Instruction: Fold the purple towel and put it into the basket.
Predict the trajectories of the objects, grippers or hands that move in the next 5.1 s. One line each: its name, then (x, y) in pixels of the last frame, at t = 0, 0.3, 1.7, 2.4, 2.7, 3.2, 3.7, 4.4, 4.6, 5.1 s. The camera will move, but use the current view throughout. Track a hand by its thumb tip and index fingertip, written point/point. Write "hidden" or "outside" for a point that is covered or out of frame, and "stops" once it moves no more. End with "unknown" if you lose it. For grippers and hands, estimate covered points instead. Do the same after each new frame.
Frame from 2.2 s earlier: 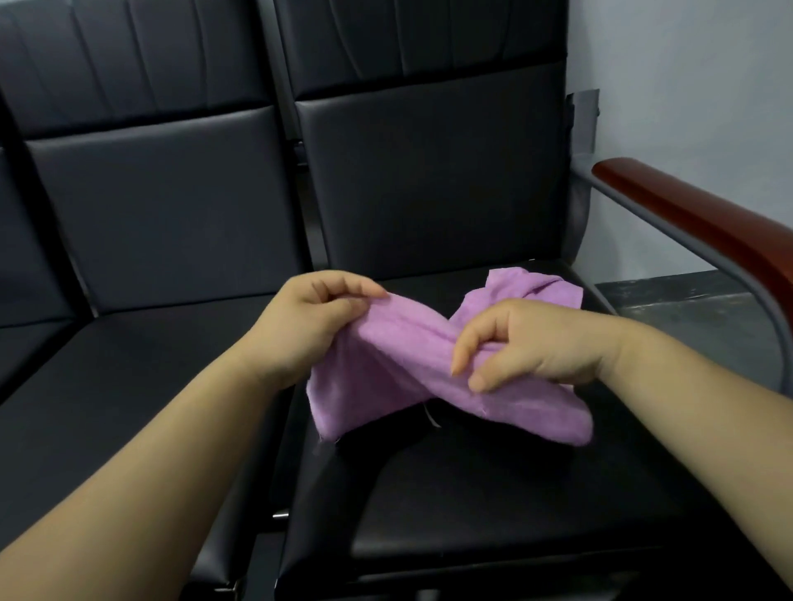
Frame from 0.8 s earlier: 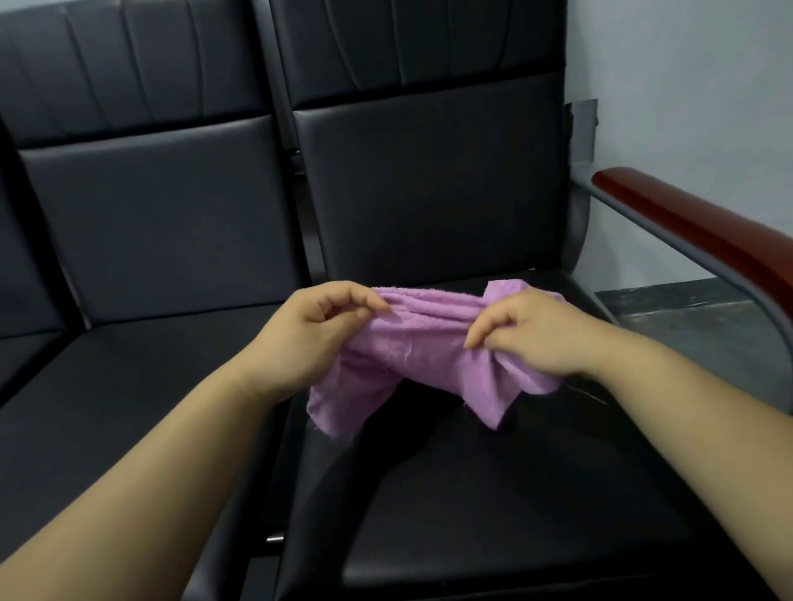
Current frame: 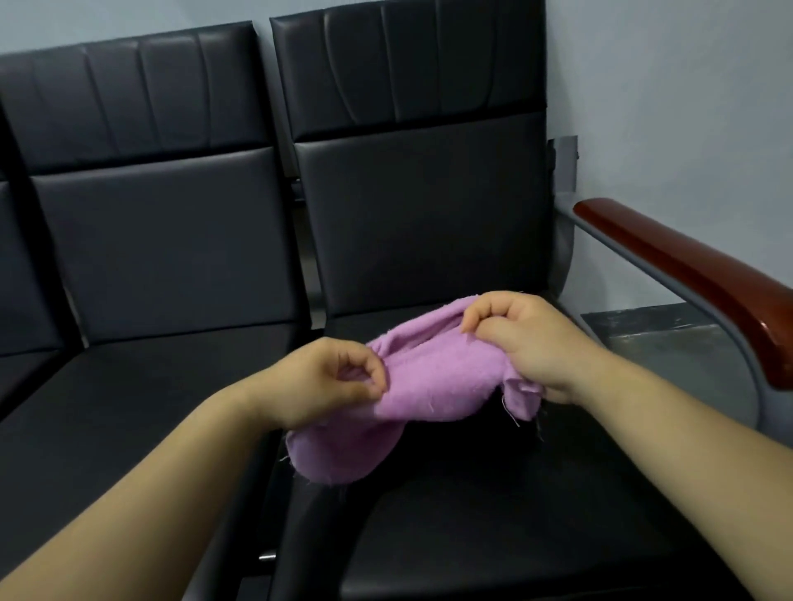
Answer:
purple towel: (428, 378) (429, 384) (396, 269) (427, 455) (443, 474) (442, 502) (440, 488) (439, 499) (440, 501) (438, 506)
left hand: (373, 394)/(381, 394) (364, 350)/(376, 352) (278, 293)/(306, 286) (362, 478)/(371, 460) (366, 433)/(375, 422) (375, 429)/(379, 416) (349, 397)/(356, 394) (306, 414)/(310, 411) (306, 415)/(309, 414) (294, 414)/(298, 414)
right hand: (472, 331)/(461, 335) (492, 403)/(475, 405) (504, 271)/(481, 272) (505, 446)/(488, 439) (488, 411)/(482, 410) (476, 415)/(462, 395) (500, 408)/(488, 385) (471, 409)/(490, 421) (475, 425)/(475, 419) (461, 451)/(462, 443)

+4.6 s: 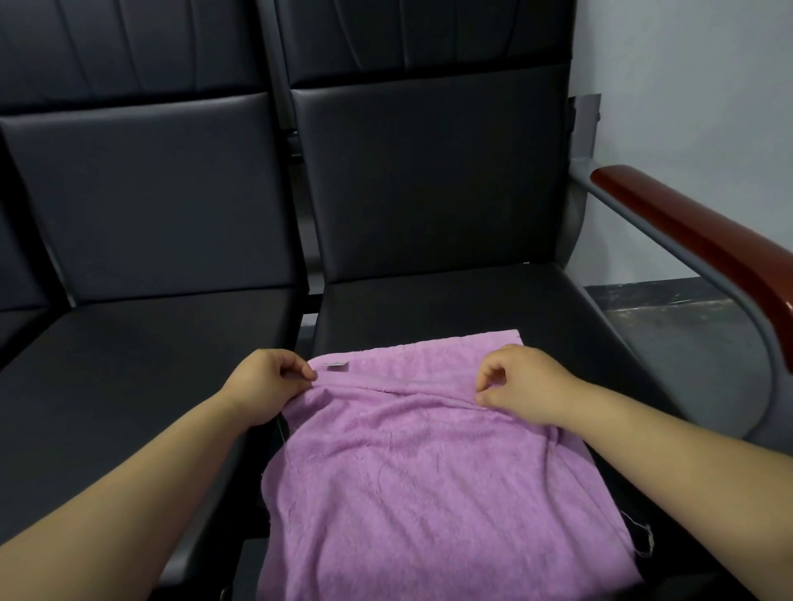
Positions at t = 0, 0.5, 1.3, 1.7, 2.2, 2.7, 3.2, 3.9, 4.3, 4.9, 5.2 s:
purple towel: (440, 471) (439, 476) (440, 478) (435, 467) (436, 452) (433, 455) (430, 452) (408, 144) (452, 299) (453, 413) (453, 414)
left hand: (306, 384)/(308, 383) (293, 383)/(298, 383) (298, 379)/(301, 378) (307, 362)/(312, 362) (315, 352)/(319, 350) (316, 361)/(318, 359) (307, 347)/(293, 345) (184, 29)/(190, 17) (271, 311)/(274, 313) (309, 356)/(315, 355) (331, 353)/(329, 340)
right hand: (478, 399)/(479, 393) (464, 425)/(465, 417) (464, 425)/(439, 435) (495, 356)/(492, 350) (511, 333)/(500, 325) (505, 337)/(492, 327) (518, 328)/(506, 320) outside (620, 285)/(590, 282) (567, 343)/(554, 339) (555, 345)/(539, 346)

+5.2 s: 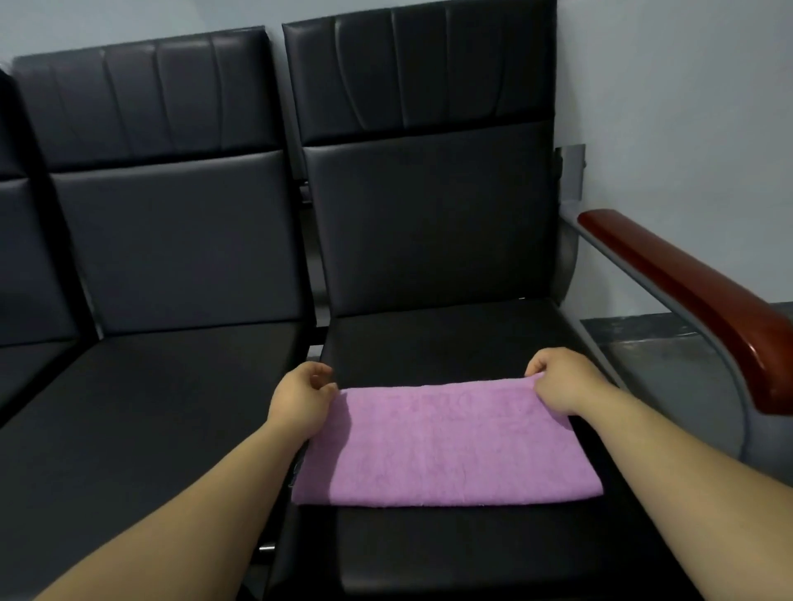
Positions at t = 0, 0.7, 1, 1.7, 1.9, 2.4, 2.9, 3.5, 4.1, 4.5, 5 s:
purple towel: (446, 446) (449, 443) (439, 429) (436, 429) (433, 434) (421, 421) (431, 459) (437, 446) (431, 449) (438, 449) (444, 435)
left hand: (332, 385)/(331, 373) (438, 457)/(432, 444) (433, 440)/(413, 420) (406, 542)/(428, 510) (393, 509)/(407, 496) (358, 432)/(352, 427) (361, 394)/(364, 390) (386, 413)/(399, 406) (388, 520)/(402, 473) (384, 438)/(392, 416) (395, 405)/(390, 390)
right hand: (544, 380)/(529, 381) (481, 426)/(465, 415) (487, 421)/(480, 396) (500, 488)/(478, 467) (477, 549)/(472, 497) (490, 431)/(486, 416) (481, 397)/(472, 385) (472, 381)/(476, 374) (460, 476)/(445, 465) (463, 454)/(464, 423) (486, 420)/(483, 406)

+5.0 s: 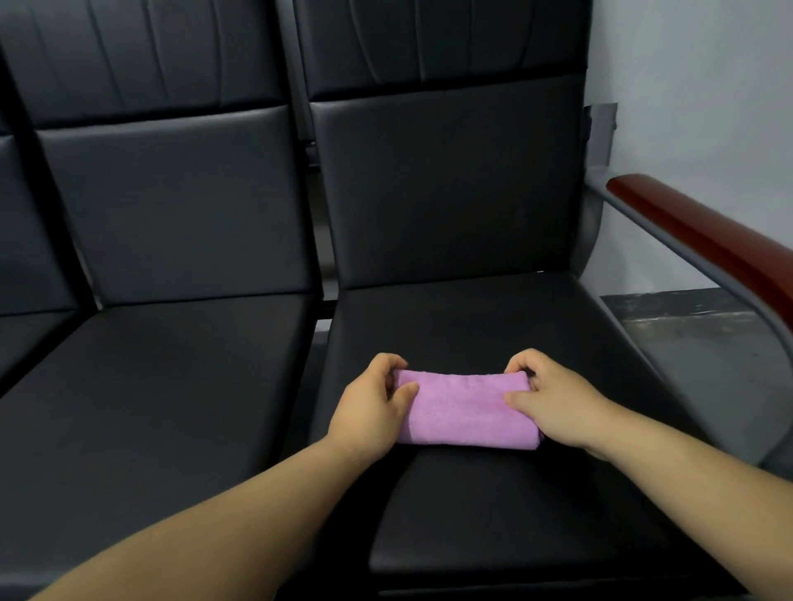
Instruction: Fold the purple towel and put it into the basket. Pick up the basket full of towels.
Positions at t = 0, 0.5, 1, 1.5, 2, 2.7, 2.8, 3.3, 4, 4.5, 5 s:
purple towel: (465, 410) (473, 375) (463, 333) (668, 167) outside outside outside outside outside hidden hidden
left hand: (412, 379)/(406, 363) (434, 374)/(458, 362) (440, 334)/(451, 318) (627, 180)/(649, 150) outside outside outside outside outside outside outside
right hand: (508, 395)/(506, 380) (501, 341)/(497, 337) (479, 315)/(475, 297) (716, 126)/(690, 100) unknown

